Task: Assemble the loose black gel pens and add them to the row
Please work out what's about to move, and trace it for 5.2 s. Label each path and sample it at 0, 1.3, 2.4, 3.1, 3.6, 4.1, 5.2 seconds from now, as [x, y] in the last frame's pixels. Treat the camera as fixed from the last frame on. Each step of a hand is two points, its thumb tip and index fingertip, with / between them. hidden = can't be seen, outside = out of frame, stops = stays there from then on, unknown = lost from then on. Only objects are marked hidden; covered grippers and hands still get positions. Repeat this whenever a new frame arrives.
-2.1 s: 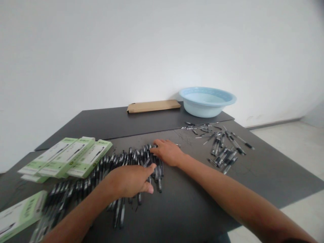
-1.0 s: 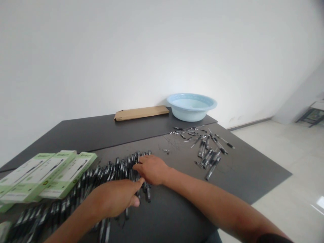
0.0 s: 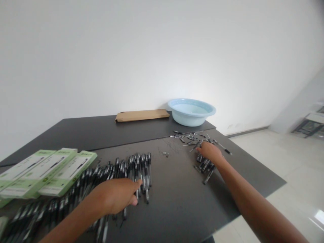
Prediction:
clear pen barrel with black grip: hidden [183, 136] [147, 166] [144, 169] [144, 173] [142, 172] [140, 169]
thin black ink refill: hidden hidden [192, 149] [192, 149] [192, 143] [192, 137] [159, 150]
right hand: [198, 149]/[202, 150] [182, 135]/[182, 136] [141, 173]/[146, 168] [191, 138]/[192, 143] unknown

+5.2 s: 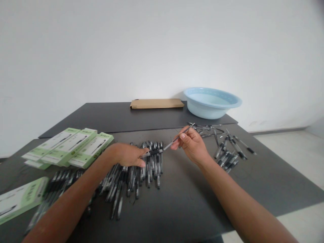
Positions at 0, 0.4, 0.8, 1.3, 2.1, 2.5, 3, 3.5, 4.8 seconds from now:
thin black ink refill: [177, 138] [176, 139] [176, 139] [177, 140] [178, 141] [178, 140] [177, 143] [173, 146] [172, 146]
right hand: [182, 135]/[180, 136] [180, 136]/[179, 137] [179, 137]/[178, 138] [179, 140]/[179, 138] [175, 144]/[175, 142] [176, 143]/[174, 140] [173, 147]/[172, 145] [171, 150]/[170, 147] [183, 143]/[181, 140]

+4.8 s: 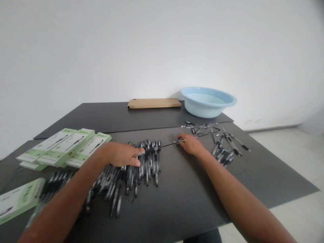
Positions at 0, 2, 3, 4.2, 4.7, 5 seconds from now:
thin black ink refill: [170, 144] [171, 148] [171, 147] [165, 147] stops
silver cone pen tip: hidden hidden [188, 127] [176, 143] stops
left hand: [139, 163]/[142, 150] [138, 166]/[143, 154] [138, 166]/[142, 156] [139, 165]/[139, 165] stops
right hand: [180, 142]/[179, 139] [194, 127]/[195, 128] [188, 127]/[186, 124] [178, 145]/[180, 144] [180, 147]/[179, 143] [179, 146]/[179, 146]

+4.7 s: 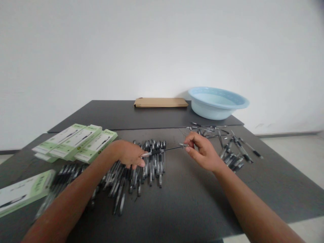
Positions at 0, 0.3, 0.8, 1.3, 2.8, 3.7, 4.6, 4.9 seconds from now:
thin black ink refill: [170, 149] [169, 150] [168, 151] [165, 152] [165, 152] [161, 155] hidden hidden
silver cone pen tip: [182, 144] [182, 144] [182, 145] [181, 145] [179, 149] [172, 153] [170, 155] [169, 155]
right hand: [186, 148]/[186, 145] [186, 147]/[186, 148] [184, 150]/[185, 149] [190, 146]/[185, 145] [179, 150]/[179, 148] [174, 154]/[173, 153] [171, 158]/[171, 155] [171, 158]/[170, 156]

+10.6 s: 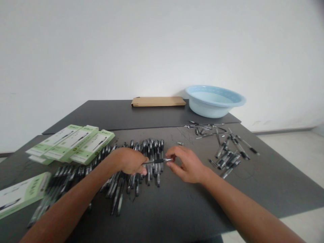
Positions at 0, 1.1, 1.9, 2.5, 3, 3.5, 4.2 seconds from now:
black and clear pen cap: hidden hidden hidden hidden hidden [200, 132] [207, 124]
left hand: [144, 172]/[143, 171] [144, 172]/[144, 169] [143, 175]/[145, 169] [142, 171]/[146, 166] [142, 174]/[147, 165] [142, 175]/[147, 168] [140, 173]/[146, 163]
right hand: [169, 165]/[168, 160] [166, 165]/[166, 162] [167, 166]/[166, 165] [183, 139]/[182, 131] [201, 133]/[201, 129] [201, 134]/[200, 132] [205, 125]/[205, 123]

